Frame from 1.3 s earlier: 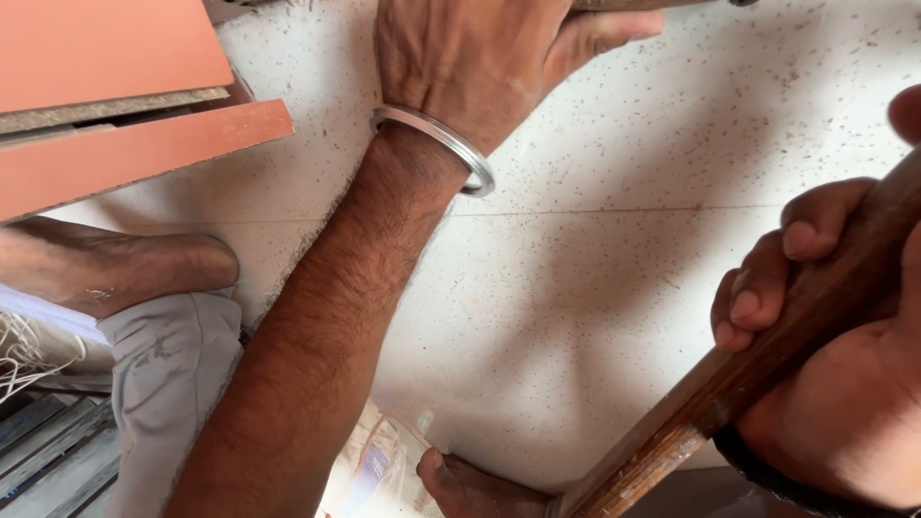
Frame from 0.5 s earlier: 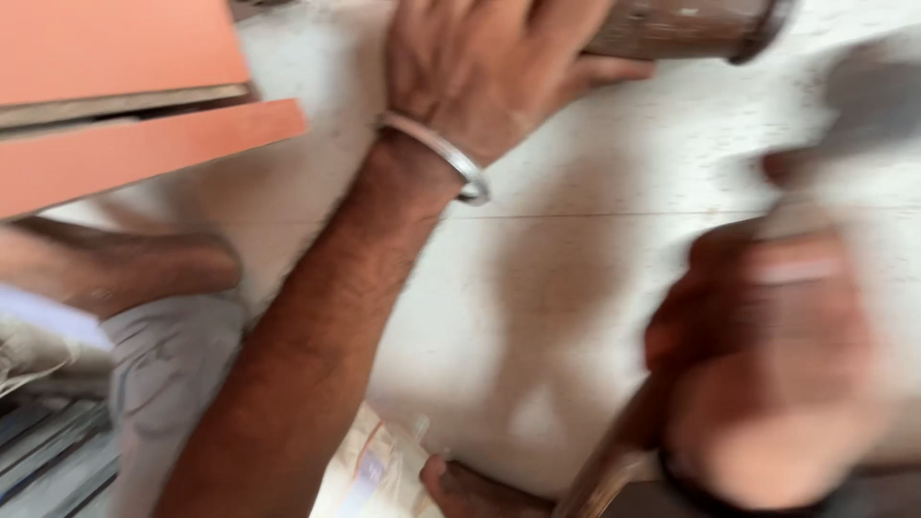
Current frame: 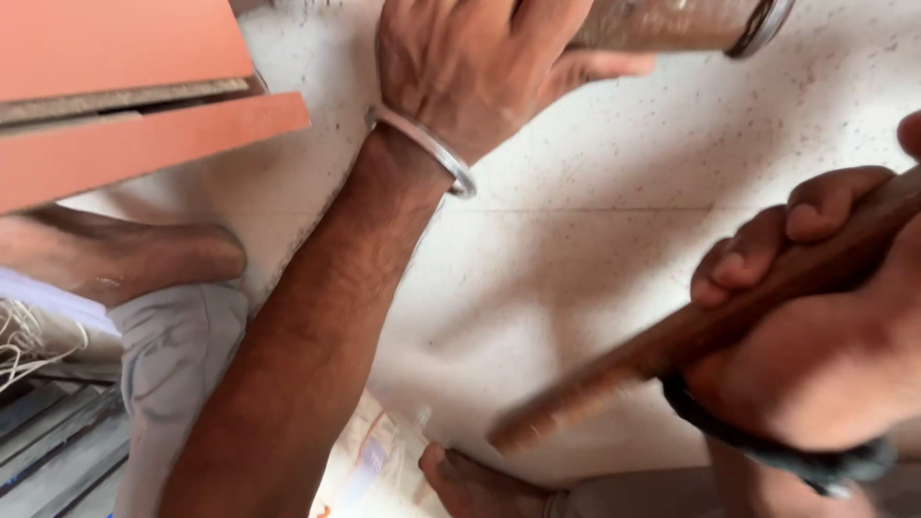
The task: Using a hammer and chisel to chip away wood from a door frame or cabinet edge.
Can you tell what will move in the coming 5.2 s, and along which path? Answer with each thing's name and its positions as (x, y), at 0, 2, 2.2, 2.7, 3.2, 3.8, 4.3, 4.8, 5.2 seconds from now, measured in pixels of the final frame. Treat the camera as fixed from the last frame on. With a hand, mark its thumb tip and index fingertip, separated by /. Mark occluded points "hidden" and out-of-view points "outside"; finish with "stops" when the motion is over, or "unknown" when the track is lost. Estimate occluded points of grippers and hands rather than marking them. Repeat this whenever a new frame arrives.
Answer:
wooden-handled hammer: (871, 230) (728, 133) (739, 118) (837, 106) stops
wooden-handled chisel: (590, 22) hidden (493, 75) (468, 232) (530, 260) (559, 248) (537, 249) (558, 240) (544, 242)
right hand: (885, 233)/(814, 178) (786, 126)/(700, 129) (776, 99)/(746, 110) (509, 260)/(532, 140) (664, 306)/(684, 209) (707, 311)/(735, 205) (683, 307)/(700, 191) (705, 298)/(725, 183) (693, 300)/(708, 199)

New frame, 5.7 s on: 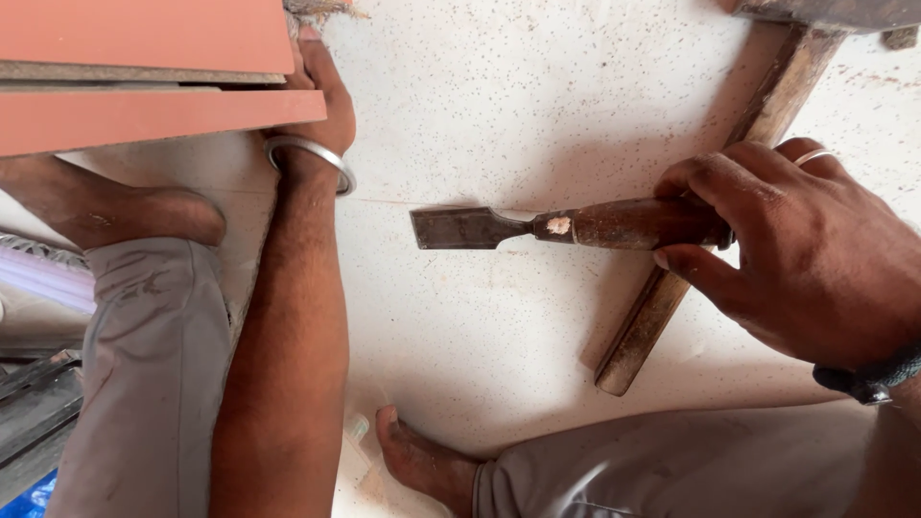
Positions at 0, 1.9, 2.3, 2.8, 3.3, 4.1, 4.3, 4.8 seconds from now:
wooden-handled chisel: (573, 226) hidden hidden hidden hidden hidden hidden outside
left hand: (313, 34)/(314, 43) (479, 69)/(455, 39) (510, 69)/(459, 25) (522, 65)/(471, 20) (475, 92)/(391, 24) (523, 92)/outside (525, 95)/(450, 0) (543, 105)/(466, 12)

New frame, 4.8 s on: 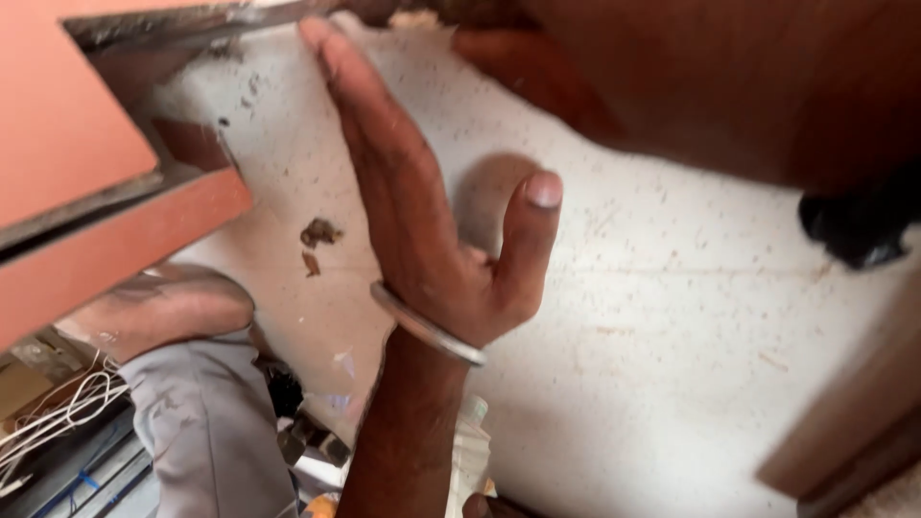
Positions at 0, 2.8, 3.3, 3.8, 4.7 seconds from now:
wooden-handled hammer: (899, 417) outside outside outside outside
wooden-handled chisel: (374, 9) hidden hidden (554, 77) (534, 110)
left hand: (538, 192)/(361, 108) (619, 37)/(486, 14) unknown
right hand: (503, 121)/(464, 58) outside outside outside (820, 400)/(764, 352)

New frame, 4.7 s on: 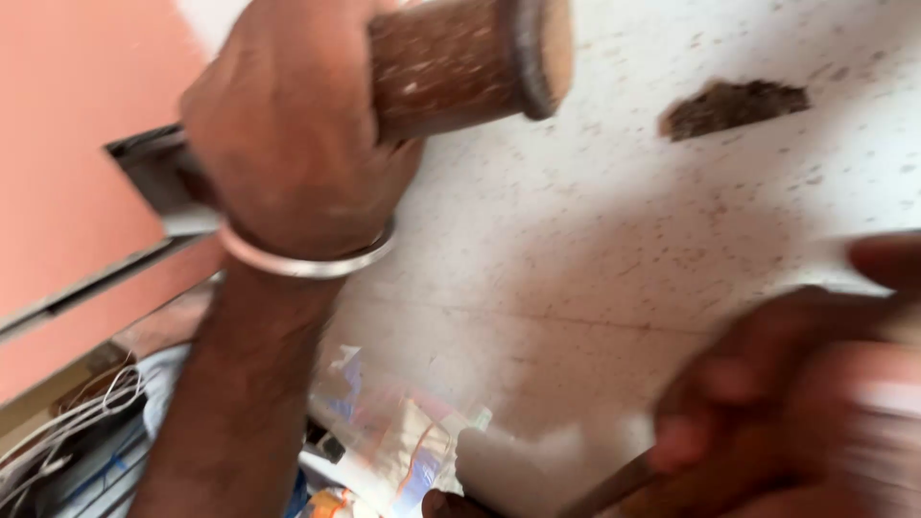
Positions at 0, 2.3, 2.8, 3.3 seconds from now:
wooden-handled hammer: (878, 374) hidden (693, 261) (658, 235)
wooden-handled chisel: (374, 86) (300, 44) hidden hidden
left hand: (448, 42)/(364, 13) outside/(304, 22) unknown
right hand: (674, 388)/(648, 336) (742, 367)/(637, 363) (672, 276)/(601, 294) (612, 243)/(567, 260)

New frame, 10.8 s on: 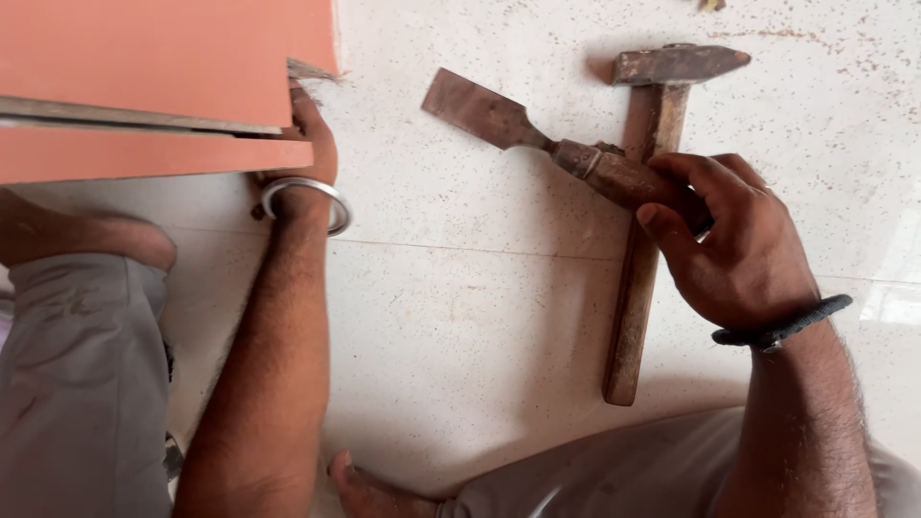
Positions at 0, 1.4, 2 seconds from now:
wooden-handled chisel: (576, 158) (586, 140) (583, 144)
left hand: (296, 91)/(289, 93) (289, 110)/(259, 108) (280, 111)/(277, 132)
right hand: (651, 208)/(662, 163) (652, 183)/(659, 145) (644, 185)/(655, 146)

